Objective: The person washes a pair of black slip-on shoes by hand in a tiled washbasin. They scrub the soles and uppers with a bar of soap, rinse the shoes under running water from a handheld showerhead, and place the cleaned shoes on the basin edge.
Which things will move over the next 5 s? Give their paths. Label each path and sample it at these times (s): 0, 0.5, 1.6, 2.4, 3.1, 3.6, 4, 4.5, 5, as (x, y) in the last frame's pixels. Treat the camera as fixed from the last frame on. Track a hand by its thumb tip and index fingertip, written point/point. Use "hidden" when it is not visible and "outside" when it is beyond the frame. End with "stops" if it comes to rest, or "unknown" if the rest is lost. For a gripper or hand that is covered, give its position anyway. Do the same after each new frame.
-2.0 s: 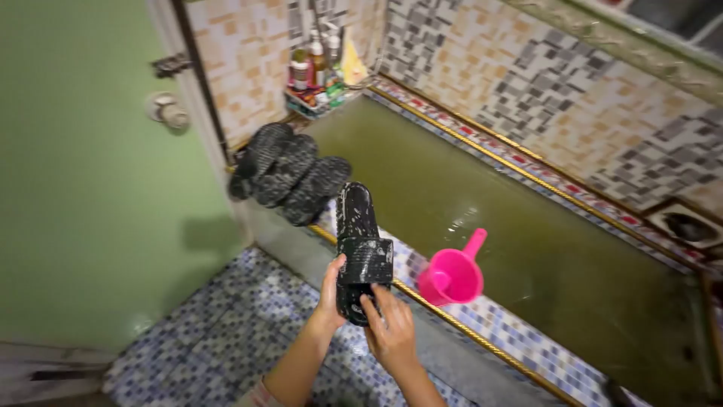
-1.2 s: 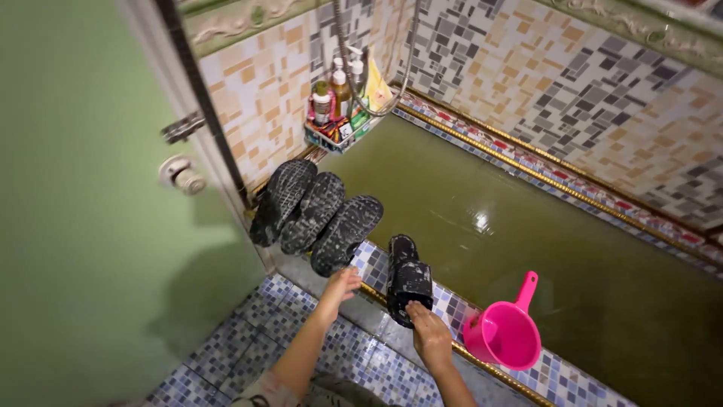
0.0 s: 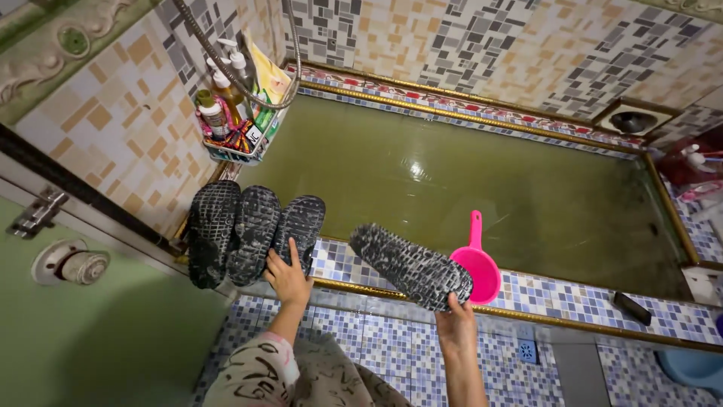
black slide sandal: (411, 267) (378, 286) (287, 245) (269, 238) stops
black clog with red heart charm: (298, 234) (292, 233) (219, 256) (260, 230) (276, 229) (287, 256) (270, 221) (283, 216) (299, 222)
left hand: (310, 276)/(289, 237) (310, 277)/(273, 240) (235, 298)/(201, 268) (246, 276)/(264, 267) (275, 276)/(251, 241) (252, 281)/(284, 273) (249, 262)/(271, 255) (253, 262)/(278, 247) (290, 274)/(288, 241)
right hand: (452, 295)/(456, 283) (421, 261)/(421, 255) (298, 204)/(303, 200) (267, 302)/(268, 273) (294, 251)/(295, 252) (306, 228)/(314, 213) (251, 320)/(258, 282) (273, 312)/(289, 290) (293, 271)/(298, 234)

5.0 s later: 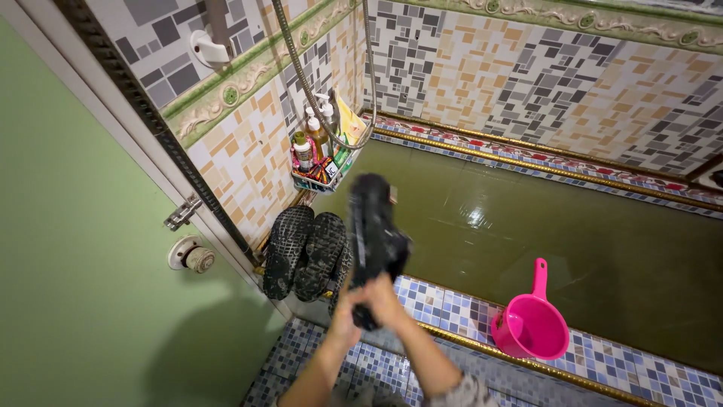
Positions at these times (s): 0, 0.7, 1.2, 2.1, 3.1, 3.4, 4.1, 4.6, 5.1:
black clog with red heart charm: (374, 246) (339, 233) (347, 226) (355, 254) (370, 310) (358, 289) (391, 308) (397, 291) (392, 262)
left hand: (362, 290)/(362, 262) (308, 275)/(334, 261) (315, 271)/(339, 246) (333, 268)/(347, 262) (337, 331)/(370, 289) (334, 284)/(347, 272) (355, 308)/(397, 283) (373, 293)/(397, 277) (365, 253)/(390, 255)
right hand: (364, 289)/(371, 257) (344, 310)/(353, 292) (338, 324)/(335, 299) (368, 305)/(357, 285) (367, 358)/(350, 328) (376, 338)/(352, 310) (403, 362)/(381, 366) (378, 332)/(374, 305) (395, 294)/(388, 249)

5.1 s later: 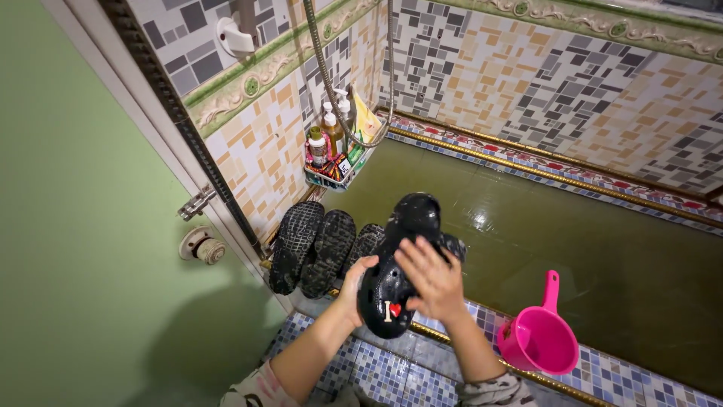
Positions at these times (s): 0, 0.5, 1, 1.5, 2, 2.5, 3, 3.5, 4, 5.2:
black clog with red heart charm: (401, 267) (400, 272) (382, 236) (347, 228) (381, 265) (353, 244) (375, 277) (360, 260) (349, 250) (396, 320)
left hand: (374, 255)/(399, 259) (379, 263)/(402, 268) (364, 254)/(377, 255) (328, 253)/(351, 244) (344, 261)/(371, 258) (314, 251)/(343, 237) (342, 265)/(360, 254) (343, 267)/(337, 254) (335, 272)/(322, 255) (386, 303)/(397, 265)
right hand: (403, 300)/(399, 254) (380, 260)/(380, 238) (375, 297)/(373, 264) (348, 291)/(344, 254) (374, 293)/(365, 258) (352, 313)/(367, 268) (391, 243)/(411, 215) (377, 301)/(378, 272) (357, 317)/(344, 304) (433, 303)/(427, 288)

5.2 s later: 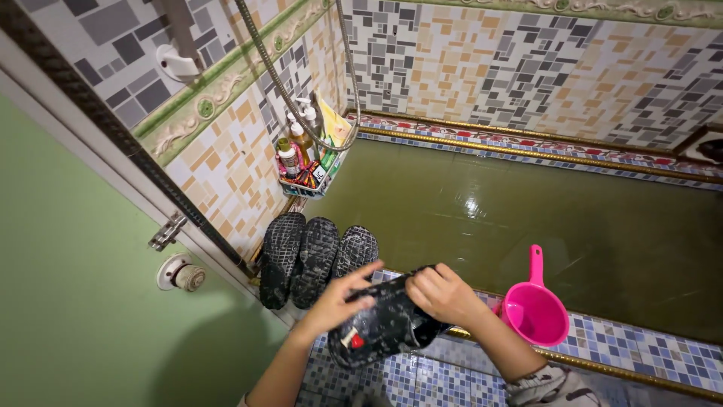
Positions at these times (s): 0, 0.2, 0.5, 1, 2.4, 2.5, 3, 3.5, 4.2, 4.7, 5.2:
black clog with red heart charm: (386, 319) (387, 270) (357, 259) (340, 262) (349, 289) (348, 292) (354, 297) (344, 296) (344, 301) (360, 269) (394, 281)
left hand: (374, 304)/(380, 264) (334, 282)/(332, 238) (338, 252)/(363, 248) (319, 238)/(352, 228) (326, 272)/(352, 227) (326, 273)/(352, 230) (331, 273)/(354, 231) (327, 254)/(338, 223) (320, 251)/(337, 225) (336, 248)/(339, 220) (343, 247)/(335, 234)
right hand: (421, 295)/(413, 282) (428, 261)/(428, 256) (386, 273)/(383, 275) (400, 288)/(372, 268) (339, 269)/(339, 246) (344, 276)/(340, 255) (368, 319)/(356, 301) (335, 274)/(332, 245) (345, 307)/(336, 284) (383, 286)/(379, 276) (387, 305)/(383, 287)

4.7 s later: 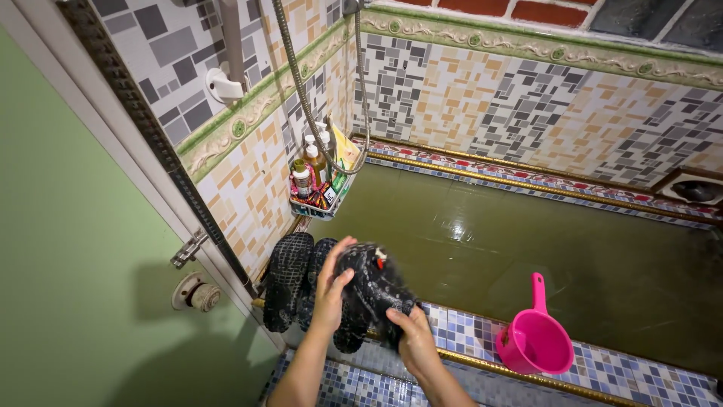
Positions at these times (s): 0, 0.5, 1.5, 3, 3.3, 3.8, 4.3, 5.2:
black slide sandal: (351, 322) (351, 322) (351, 322) (351, 322) (351, 322) (353, 293) (409, 302) (374, 305)
black clog with red heart charm: (377, 292) (408, 304) (445, 331) (414, 310) (404, 306) (413, 313) stops
left hand: (349, 270)/(351, 242) (352, 269)/(343, 256) (409, 297)/(392, 291) (325, 315)/(323, 307) (306, 329)/(300, 333) (315, 319)/(311, 324) (310, 322)/(315, 332) (366, 339)/(357, 322)
right hand: (389, 309)/(384, 300) (391, 330)/(386, 311) (424, 319)/(416, 306) (414, 303)/(414, 302) (414, 316)/(412, 310) (380, 281)/(398, 262) (441, 278)/(444, 291) (423, 303)/(418, 301)

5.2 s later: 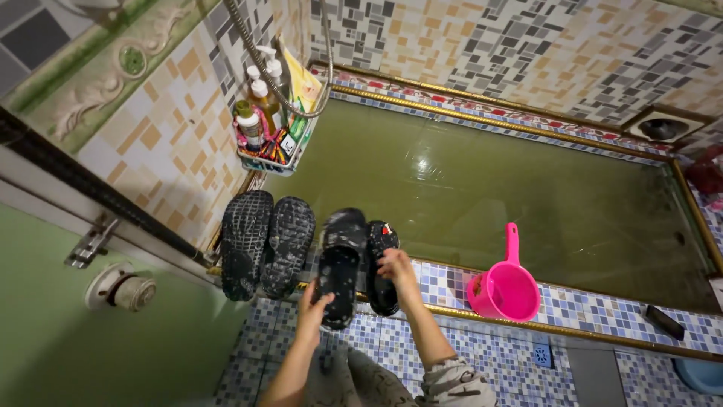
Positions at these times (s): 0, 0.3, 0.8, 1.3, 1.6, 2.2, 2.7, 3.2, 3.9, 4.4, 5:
black clog with beige charm: (287, 246) (287, 246) (287, 246) (289, 248) (285, 244) (350, 241) (352, 258) (426, 250) (437, 271) (435, 271) (432, 262)
left hand: (334, 295)/(324, 277) (334, 295)/(319, 277) (306, 289)/(282, 267) (304, 280)/(280, 243) (305, 274)/(265, 238) (321, 264)/(341, 256) (339, 278)/(353, 273) (364, 279)/(373, 261) (377, 263)/(388, 263) (284, 135)/(279, 130) (283, 118)/(279, 120)
right hand: (392, 255)/(386, 253) (373, 279)/(369, 287) (372, 287)/(368, 294) (378, 289)/(372, 296) (392, 267)/(382, 272) (337, 331)/(342, 309) (326, 341)/(348, 280) (420, 304)/(424, 288) (430, 309)/(437, 300) (426, 306)/(431, 302) (421, 305)/(427, 296)

